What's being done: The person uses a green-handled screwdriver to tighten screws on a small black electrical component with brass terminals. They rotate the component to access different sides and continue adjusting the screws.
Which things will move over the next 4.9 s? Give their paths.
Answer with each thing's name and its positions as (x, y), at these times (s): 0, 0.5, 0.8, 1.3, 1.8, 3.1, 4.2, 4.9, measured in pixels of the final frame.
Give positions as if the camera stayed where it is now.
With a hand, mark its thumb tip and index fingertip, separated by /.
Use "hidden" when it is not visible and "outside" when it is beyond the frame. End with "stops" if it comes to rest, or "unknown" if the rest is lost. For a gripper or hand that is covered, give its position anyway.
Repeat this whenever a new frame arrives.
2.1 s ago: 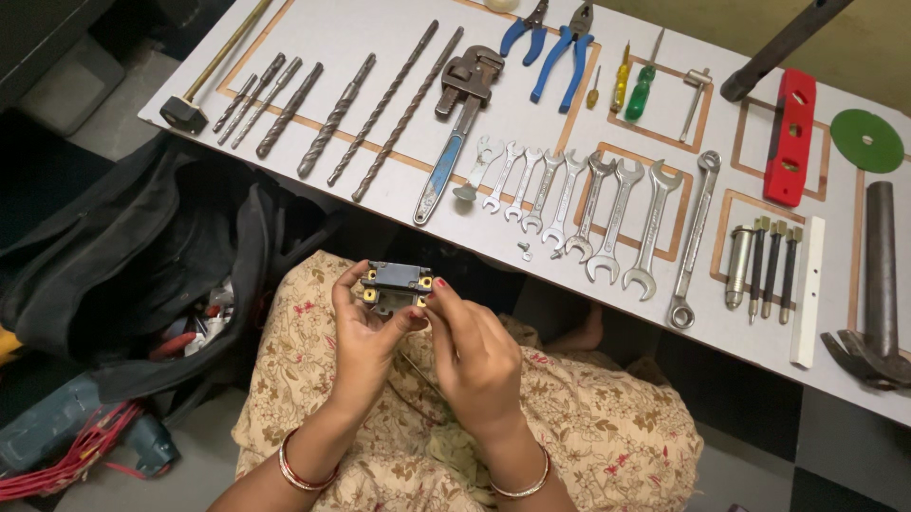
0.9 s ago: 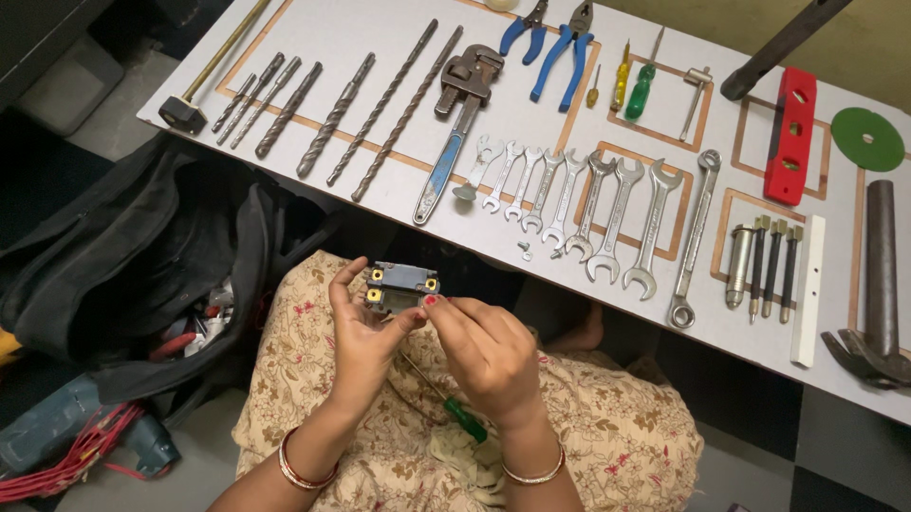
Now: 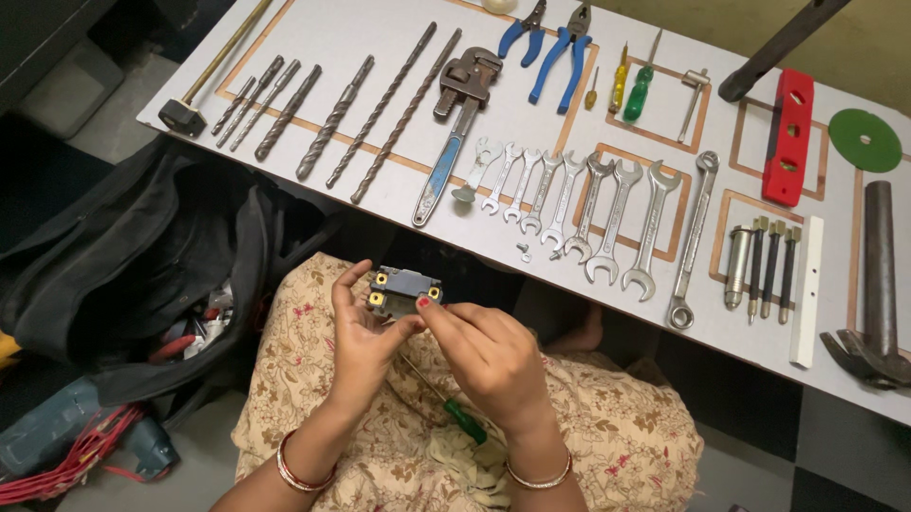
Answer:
black electrical component with brass terminals: (404, 290) (404, 290) (403, 289) (364, 268) (340, 270) (375, 287) (354, 279) (379, 284)
long green-handled screwdriver: (448, 404) (448, 404) (448, 404) (448, 404) (448, 404) (448, 404) (486, 401) (502, 358)
small silver screw: (421, 309) (424, 308) (424, 307) (389, 285) (366, 285) (400, 307) (380, 295) (405, 303)
left hand: (419, 314)/(371, 260) (421, 314)/(370, 258) (418, 312)/(372, 259) (383, 290)/(333, 247) (359, 290)/(315, 254) (387, 310)/(352, 258) (369, 298)/(332, 253) (397, 307)/(358, 254)
right hand: (440, 326)/(430, 299) (442, 325)/(433, 302) (441, 323)/(435, 303) (455, 310)/(463, 292) (454, 331)/(444, 314) (432, 322)/(426, 297) (497, 422)/(493, 411) (526, 396)/(528, 376)

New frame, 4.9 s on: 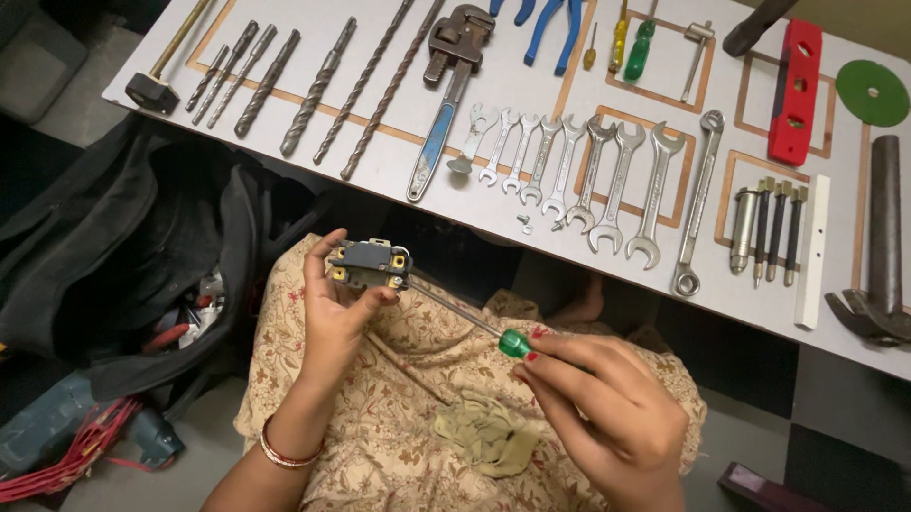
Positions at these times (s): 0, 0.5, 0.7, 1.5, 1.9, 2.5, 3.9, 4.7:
long green-handled screwdriver: (505, 340) (493, 333) (493, 335) (478, 329) (477, 327) (483, 323) (454, 320) (441, 308)
right hand: (526, 373)/(528, 352) (511, 367)/(519, 344) (512, 368)/(519, 346) (495, 364)/(504, 341) (494, 359)/(500, 334) (498, 355)/(510, 329) (466, 355)/(477, 332) (473, 347)/(463, 300)

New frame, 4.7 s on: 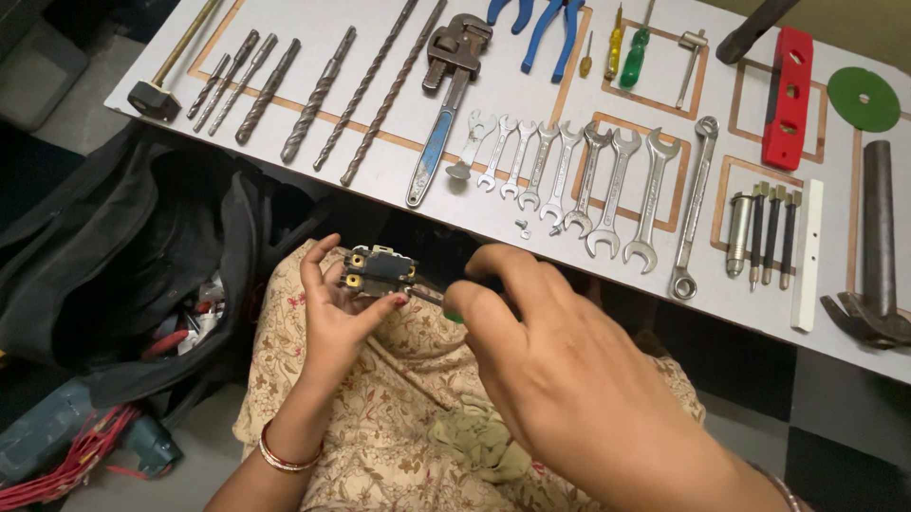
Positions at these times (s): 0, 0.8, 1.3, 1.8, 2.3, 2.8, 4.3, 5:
black electrical component with brass terminals: (379, 272) (378, 269) (378, 271) (383, 285) (379, 279) (382, 282) (391, 286) (391, 287)
long green-handled screwdriver: (450, 309) (466, 318) (470, 329) (463, 346) (476, 355) (471, 351) (489, 341) (486, 346)
left hand: (395, 294)/(336, 233) (394, 294)/(333, 233) (392, 301)/(348, 240) (394, 317)/(395, 262) (399, 301)/(380, 244) (402, 304)/(380, 245) (414, 311)/(383, 243) (412, 311)/(385, 243)
right hand: (480, 348)/(470, 302) (503, 365)/(490, 322) (494, 368)/(509, 324) (501, 403)/(498, 379) (499, 414)/(514, 391) (488, 411)/(502, 387) (511, 388)/(539, 354) (500, 392)/(531, 359)

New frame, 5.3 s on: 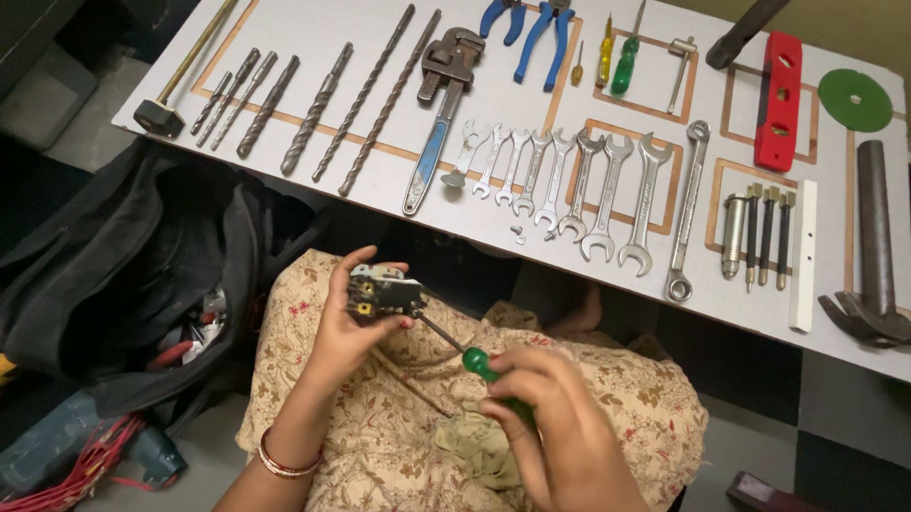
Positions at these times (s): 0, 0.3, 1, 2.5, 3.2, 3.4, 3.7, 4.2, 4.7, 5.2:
black electrical component with brass terminals: (384, 294) (383, 292) (377, 288) (376, 286) (374, 285) stops
long green-handled screwdriver: (468, 356) (485, 346) (472, 336) (484, 337) (481, 330) (485, 329) (472, 338) (467, 336) stops
left hand: (407, 316)/(377, 249) (407, 315)/(371, 245) (402, 310)/(359, 244) (400, 307)/(356, 242) (397, 306)/(353, 239) (396, 306)/(354, 238) (395, 304)/(352, 238) stops
right hand: (484, 414)/(508, 378) (510, 388)/(525, 355) (527, 390)/(530, 360) (526, 385)/(536, 371) (559, 377)/(553, 342) (549, 372)/(558, 342) (532, 377)/(541, 353) (531, 385)/(542, 363) (523, 397)/(532, 373) (528, 382)/(533, 359)

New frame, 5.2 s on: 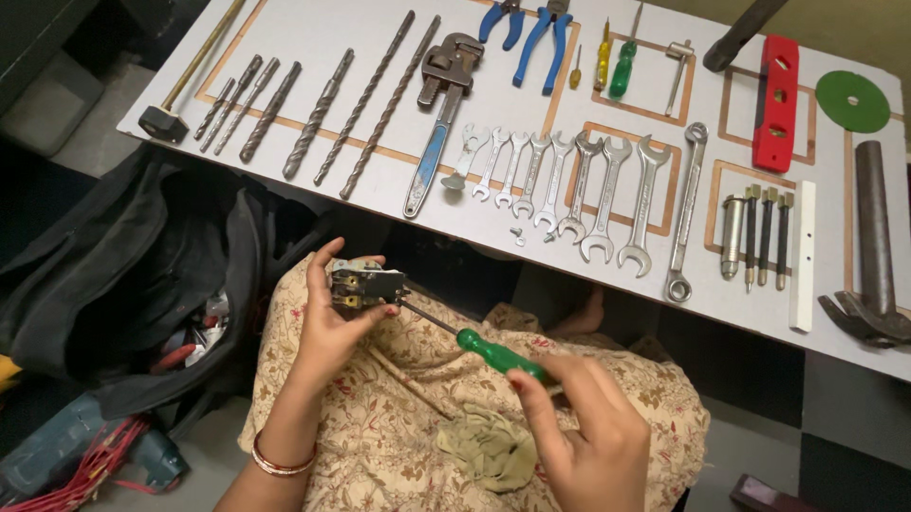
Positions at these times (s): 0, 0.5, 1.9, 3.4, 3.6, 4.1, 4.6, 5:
black electrical component with brass terminals: (366, 286) (361, 283) (357, 290) (412, 314) (414, 315) (421, 320) stops
long green-handled screwdriver: (461, 336) (461, 329) (457, 367) (557, 250) (555, 246) (505, 317) (465, 357) (461, 360)
small silver screw: (549, 238) (549, 238) (549, 238) hidden hidden (465, 299) (461, 309) (458, 317)
left hand: (387, 305)/(343, 241) (382, 302)/(337, 239) (381, 314)/(344, 260) (420, 340)/(422, 297) (420, 342)/(423, 295) (427, 350)/(434, 306) (432, 363)/(432, 307) (432, 363)/(428, 308)
right hand: (525, 383)/(530, 359) (519, 364)/(529, 346) (476, 404)/(478, 370) (555, 243)/(568, 233) (549, 242)/(563, 242) (472, 313)/(473, 297) (455, 343)/(453, 320) (445, 338)/(444, 325)

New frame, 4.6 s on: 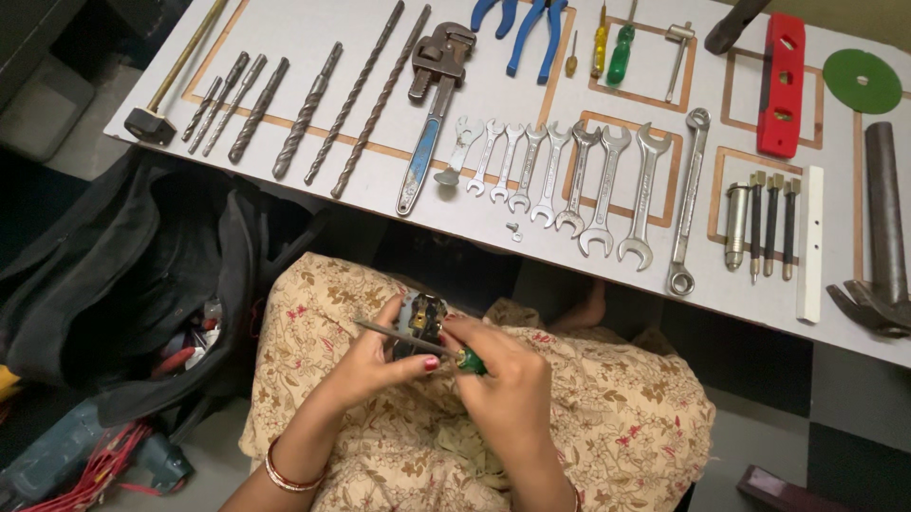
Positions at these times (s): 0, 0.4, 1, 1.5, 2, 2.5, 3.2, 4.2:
black electrical component with brass terminals: (419, 324) (415, 324) (419, 329) (418, 333) (417, 330) (370, 283) (367, 286) (356, 286)
long green-handled screwdriver: (461, 358) (457, 361) (480, 331) (476, 330) (477, 332) (464, 382) (449, 374) (447, 379)
small silver screw: (454, 312) (451, 320) (446, 333) (423, 315) (404, 301) (388, 289) (382, 289) (381, 293)
left hand: (429, 364)/(429, 307) (429, 364)/(426, 308) (436, 368)/(429, 302) (436, 374)/(429, 302) (427, 371)/(426, 301) (392, 310)/(372, 260) (391, 313)/(368, 264) (390, 317)/(350, 262)
right hand: (451, 345)/(448, 322) (441, 339)/(440, 326) (454, 339)/(462, 319) (452, 348)/(463, 309) (451, 342)/(460, 314) (473, 407)/(480, 384) (457, 398)/(462, 372) (453, 390)/(456, 381)

